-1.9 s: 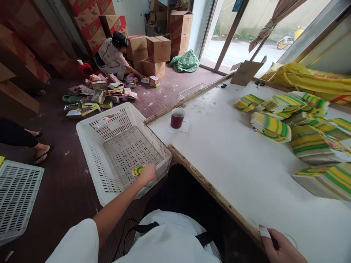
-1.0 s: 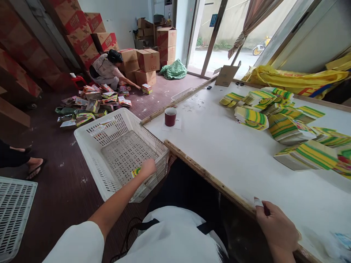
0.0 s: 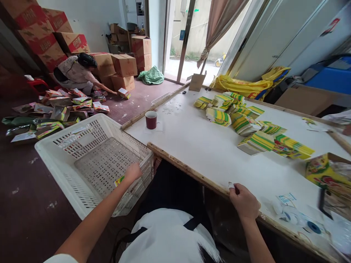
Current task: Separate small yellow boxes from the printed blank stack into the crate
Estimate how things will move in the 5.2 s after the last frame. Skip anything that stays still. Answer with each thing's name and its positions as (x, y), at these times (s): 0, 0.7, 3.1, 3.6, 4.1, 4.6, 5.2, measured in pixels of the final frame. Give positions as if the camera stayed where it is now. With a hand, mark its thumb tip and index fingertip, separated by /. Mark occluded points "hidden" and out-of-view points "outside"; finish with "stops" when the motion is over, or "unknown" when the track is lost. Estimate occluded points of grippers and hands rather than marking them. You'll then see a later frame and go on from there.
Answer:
white plastic crate: (98, 165) (92, 172) (123, 137) stops
stack of yellow-green printed box blanks: (256, 143) (256, 143) (231, 153) (225, 152) (228, 151) (210, 150) (195, 142)
right hand: (233, 185)/(231, 187) (233, 185)/(231, 186) (228, 154)/(235, 142) (219, 154)/(223, 142) (229, 146)/(235, 139) (214, 144)/(210, 137) (209, 141)/(209, 139)

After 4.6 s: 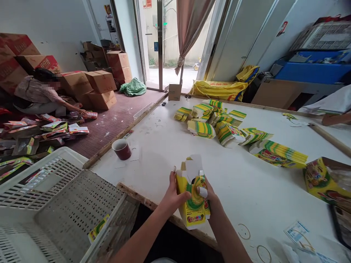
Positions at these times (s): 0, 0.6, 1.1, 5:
stack of yellow-green printed box blanks: (192, 196) (175, 179) (175, 175) (173, 178)
left hand: (189, 193)/(180, 167) (179, 176)/(167, 168) unknown
right hand: (196, 186)/(192, 169) (191, 176)/(192, 169) (193, 180)/(183, 175) (205, 177)/(197, 175)

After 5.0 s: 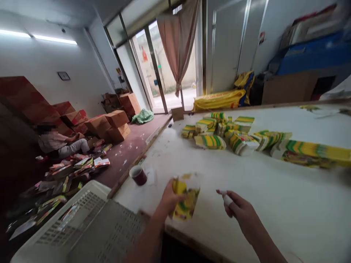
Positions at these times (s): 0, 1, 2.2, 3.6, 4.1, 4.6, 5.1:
stack of yellow-green printed box blanks: (186, 198) (178, 200) (174, 215) (179, 208) (182, 210) (172, 204) (185, 204)
left hand: (190, 195)/(180, 180) (181, 193)/(189, 192) (179, 205)/(191, 203) (186, 203)/(196, 198) (188, 204)/(200, 200) (180, 199)/(190, 194) (171, 194)/(182, 187)
right hand: (220, 193)/(214, 193) (208, 202)/(205, 197) (204, 201)/(199, 206) (209, 201)/(206, 200) (213, 205)/(210, 201) (224, 206)/(221, 203) (198, 205)/(195, 196)

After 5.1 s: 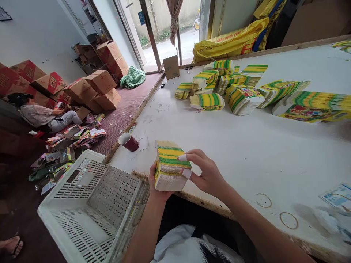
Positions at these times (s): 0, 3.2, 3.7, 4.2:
stack of yellow-green printed box blanks: (171, 167) hidden (197, 232) (210, 249)
right hand: (183, 168)/(180, 161) (211, 170)/(214, 178) (229, 227)/(243, 239) (285, 245)/(291, 257)

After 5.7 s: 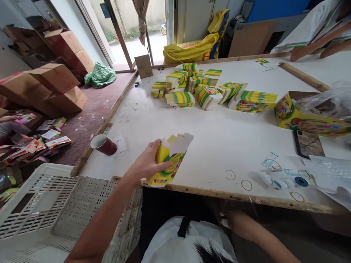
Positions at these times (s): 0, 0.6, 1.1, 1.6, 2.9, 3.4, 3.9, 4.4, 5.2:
white plastic crate: (66, 216) (66, 216) (66, 216) (66, 216) (65, 235) (71, 240) (61, 243) stops
stack of yellow-green printed box blanks: (169, 161) (171, 153) (157, 157) (157, 157) (141, 162) stops
small yellow box with green swirl: hidden hidden hidden hidden (150, 154) (150, 155) (142, 157) (135, 175) (148, 182)
left hand: (172, 164)/(167, 144) (170, 170)/(166, 146) (156, 175)/(149, 151) unknown

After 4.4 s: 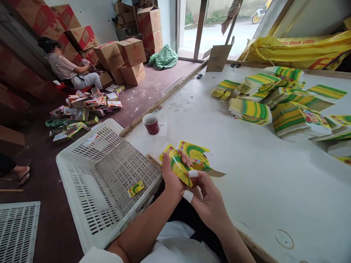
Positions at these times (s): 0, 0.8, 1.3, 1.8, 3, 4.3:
small yellow box with green swirl: (179, 167) (191, 182) (200, 191) (192, 183) hidden (151, 177)
small yellow box with green swirl: (195, 152) (195, 152) (195, 152) (195, 152) (192, 151) (176, 179)
left hand: (165, 148)/(181, 155) (195, 215)/(187, 166) (194, 205)/(198, 181) (187, 190)/(186, 171) (172, 178)/(169, 166) unknown
right hand: (185, 187)/(187, 178) (207, 188)/(194, 193) (196, 182)/(188, 167) (199, 187)/(196, 168) (209, 166)/(204, 156) (185, 189)/(192, 177)

